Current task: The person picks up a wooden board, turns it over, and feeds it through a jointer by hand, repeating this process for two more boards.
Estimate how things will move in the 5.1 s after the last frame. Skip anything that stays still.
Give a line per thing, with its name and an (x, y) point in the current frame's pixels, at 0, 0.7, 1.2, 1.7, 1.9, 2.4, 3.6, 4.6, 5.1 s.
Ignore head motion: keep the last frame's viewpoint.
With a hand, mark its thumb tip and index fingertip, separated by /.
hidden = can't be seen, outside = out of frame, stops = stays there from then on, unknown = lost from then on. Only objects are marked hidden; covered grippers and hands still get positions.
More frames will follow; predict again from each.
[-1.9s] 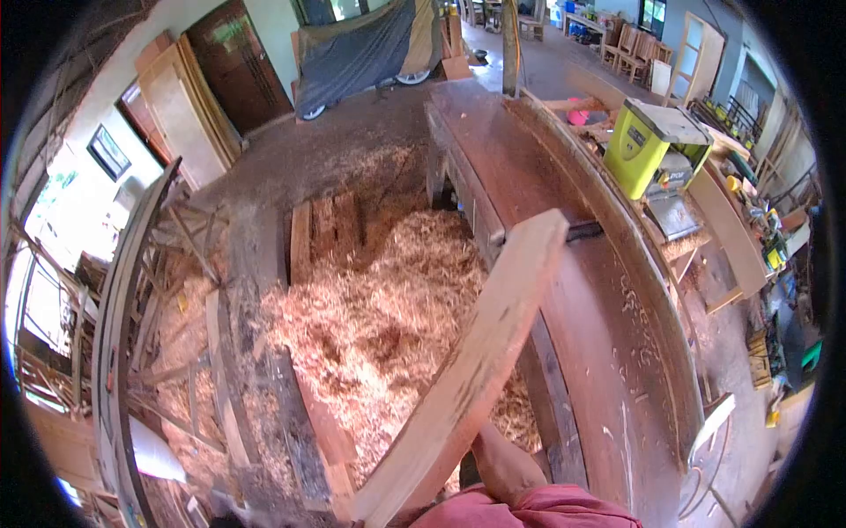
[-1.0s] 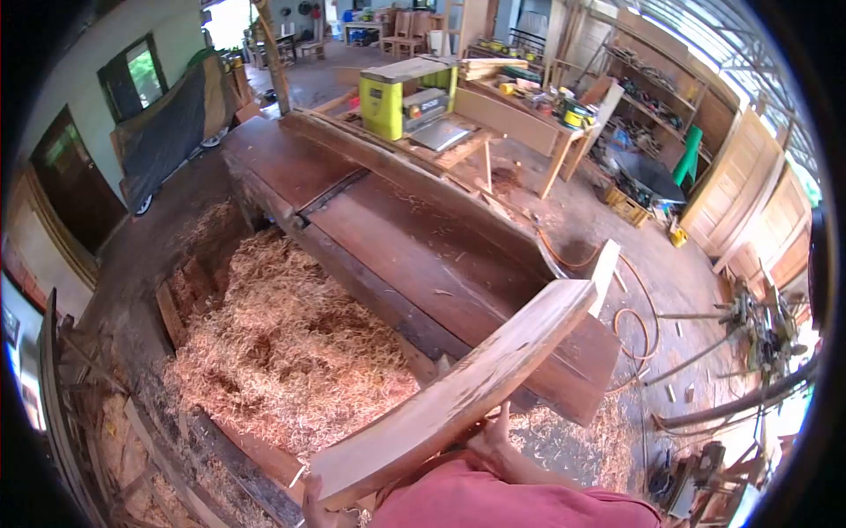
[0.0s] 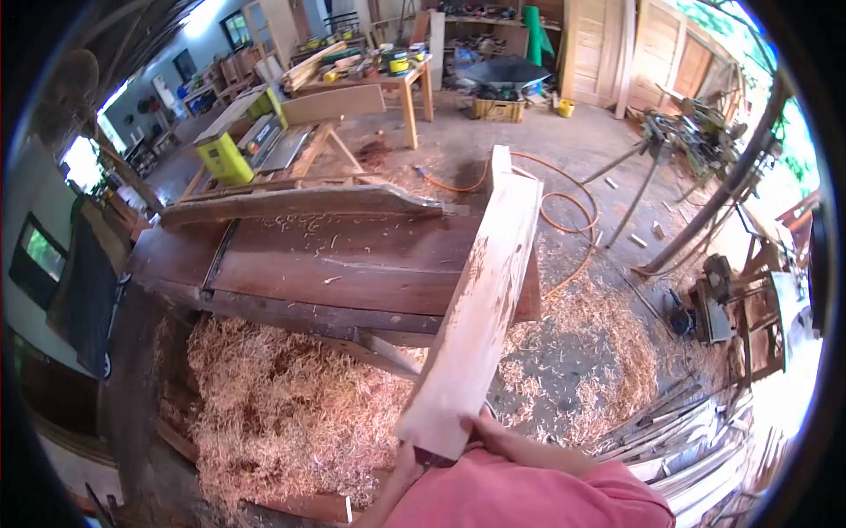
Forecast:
thick pale wooden board: (484, 306) (536, 311) (551, 289) (548, 282) (523, 292) (499, 290) (396, 291) (332, 264) (310, 245)
left hand: (410, 431)/(423, 427) (469, 360)/(499, 359) (477, 298)/(523, 313) (472, 298)/(516, 311) (466, 348)/(488, 350) (459, 398)/(467, 394) (276, 398)/(299, 399) (390, 262)/(372, 284) (358, 251)/(347, 266)
right hand: (460, 409)/(463, 398) (598, 382)/(572, 355) (627, 332)/(586, 322) (622, 329)/(583, 315) (579, 360)/(545, 354) (513, 399)/(505, 397) (477, 226)/(466, 213) (470, 305)/(462, 270) (420, 293)/(420, 263)

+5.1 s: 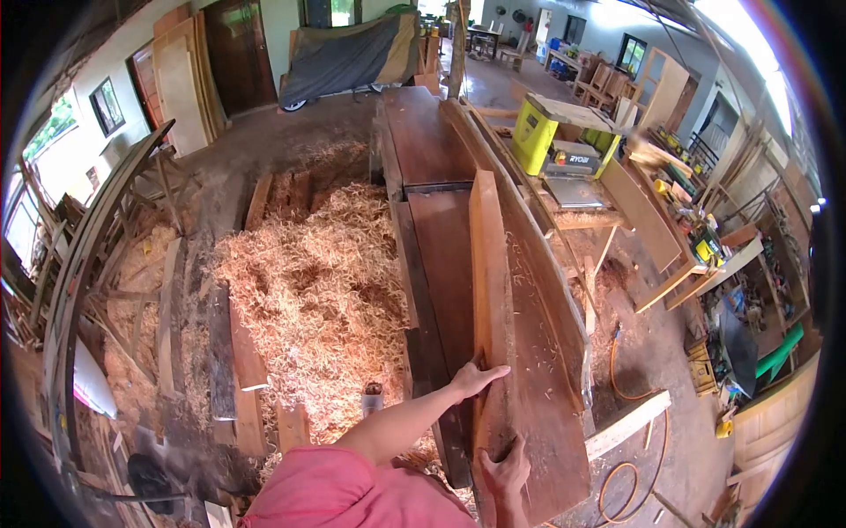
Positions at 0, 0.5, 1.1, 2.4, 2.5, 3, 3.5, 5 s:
thick pale wooden board: (494, 310) (496, 261) (498, 244) (473, 165) (470, 162) (465, 152) (460, 143) (442, 179)
left hand: (507, 369)/(489, 353) (511, 319)/(495, 312) (509, 289)/(497, 286) (444, 269)/(429, 248) (443, 269)/(429, 248) (443, 268)/(428, 248) (442, 270)/(429, 247) (429, 259)/(423, 249)
right hand: (482, 452)/(515, 438) (493, 393)/(518, 380) (493, 364)/(521, 350) (468, 229)/(487, 229) (468, 226)/(486, 226) (464, 212)/(482, 212) (459, 191)/(476, 191) (455, 258)/(477, 250)

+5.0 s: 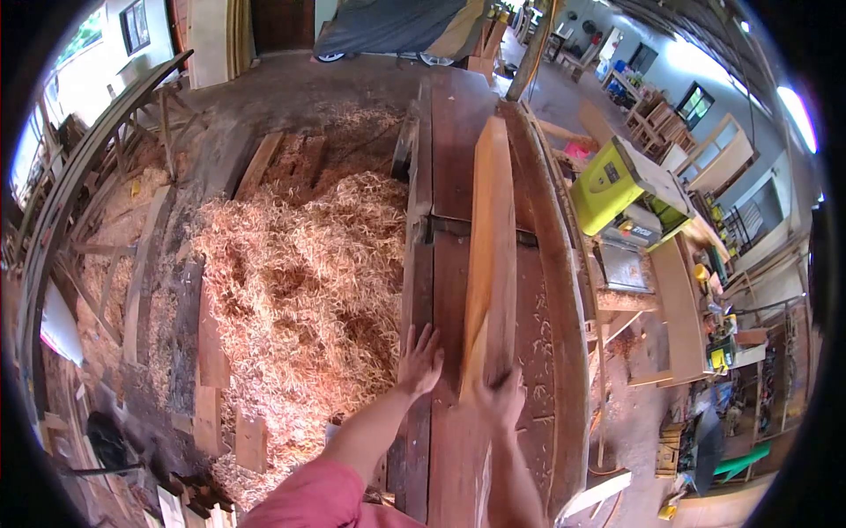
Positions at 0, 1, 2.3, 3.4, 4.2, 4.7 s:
thick pale wooden board: (493, 251) (468, 375) (461, 354) (469, 322) (475, 278) (469, 250)
left hand: (442, 352)/(437, 331) (442, 373)/(439, 350) (438, 371)/(436, 348) (436, 369)/(436, 349) (444, 383)/(443, 358) (431, 368)/(433, 350)
right hand: (477, 379)/(508, 371) outside (446, 526)/(477, 508) (443, 467)/(485, 443) (450, 402)/(485, 385) (449, 364)/(482, 350)

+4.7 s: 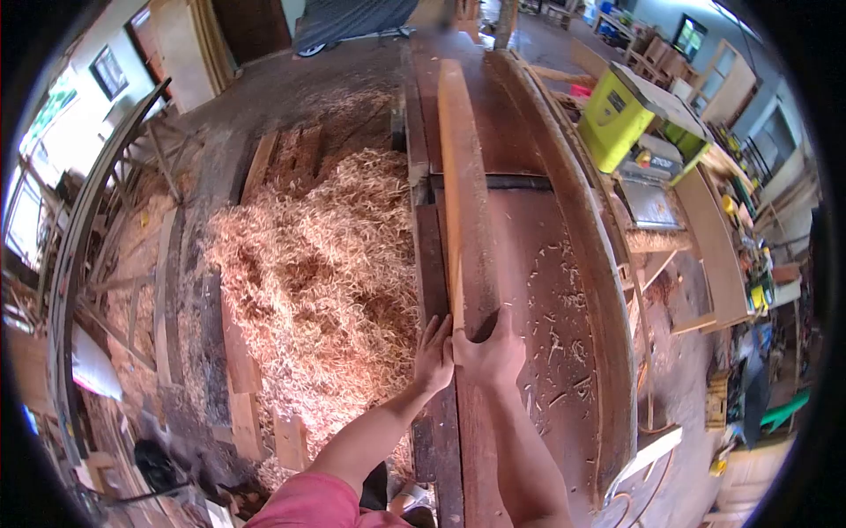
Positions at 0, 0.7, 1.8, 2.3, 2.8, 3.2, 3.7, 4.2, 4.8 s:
thick pale wooden board: (468, 198) (457, 169) (447, 122) (440, 103) (433, 91) (438, 100) (466, 302) (463, 479) outside
left hand: (449, 339)/(450, 318) (459, 340)/(450, 317) (468, 348)/(461, 323) (468, 350)/(462, 323) (469, 350)/(464, 324) (467, 350)/(459, 323) (447, 424)/(453, 417) outside outside
right hand: (462, 331)/(500, 310) (462, 266)/(489, 260) (448, 180)/(474, 177) (447, 154)/(473, 152) (443, 136)/(471, 131) (468, 156)/(483, 152) (502, 471)/(503, 452) outside outside

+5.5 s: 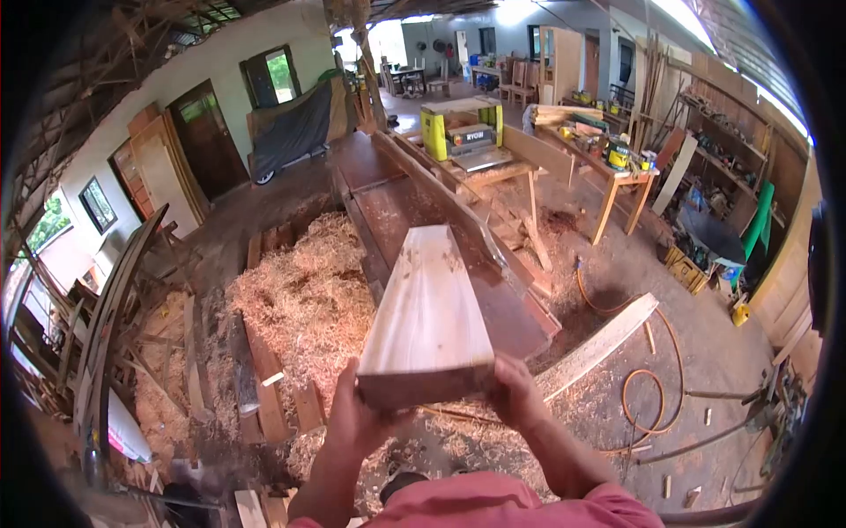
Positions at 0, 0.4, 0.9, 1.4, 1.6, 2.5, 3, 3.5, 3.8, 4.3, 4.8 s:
thick pale wooden board: (427, 310) (437, 299) (443, 340) (457, 342) (448, 346) outside outside outside outside outside hidden
left hand: (347, 359)/(391, 359) (384, 345)/(429, 347) (422, 440)/(444, 437) (443, 468)/(445, 463) (418, 484)/(418, 479) outside outside outside outside outside (256, 478)/(259, 479)
right hand: (494, 362)/(469, 357) (530, 336)/(499, 334) (493, 419)/(479, 431) (474, 443)/(465, 449) (472, 416)/(460, 424) outside outside outside (406, 524)/(413, 513) (322, 438)/(333, 437) (312, 426)/(325, 426)

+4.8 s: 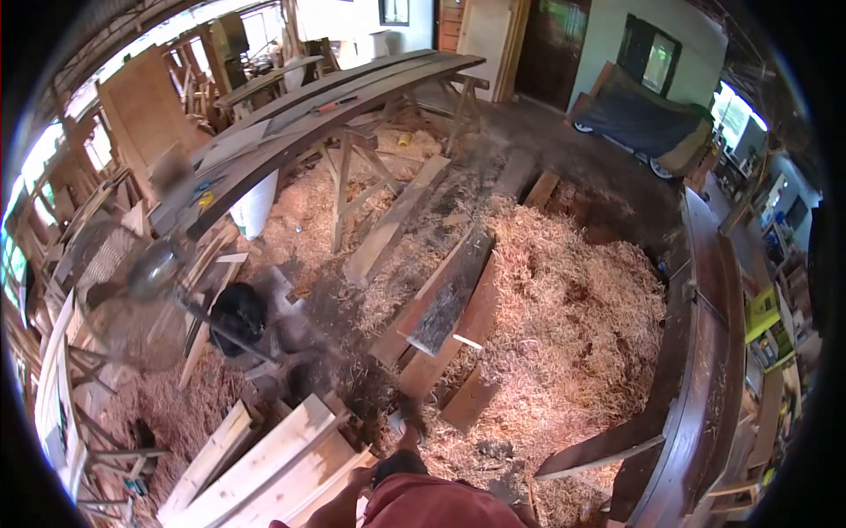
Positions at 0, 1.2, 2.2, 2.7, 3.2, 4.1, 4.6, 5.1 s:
dark weathered plank: (452, 290) (459, 292) (423, 252) stops
reddish-brown wooden board: (478, 306) (478, 306) (447, 304) (447, 296) (440, 270) (442, 292) (482, 357) (483, 467)
left hand: (377, 467)/(376, 466) (414, 346)/(420, 357) (396, 334)/(400, 353) (408, 322)/(412, 332) (407, 287)/(397, 296) (409, 316)/(411, 285) (431, 331)/(448, 349) (476, 410)/(490, 430)
right hand: (497, 496)/(502, 501) (455, 357)/(464, 352) (451, 349)/(459, 338) (451, 337)/(461, 326) (440, 335)/(450, 331) (403, 288)/(445, 289) (484, 324)/(513, 325) outside

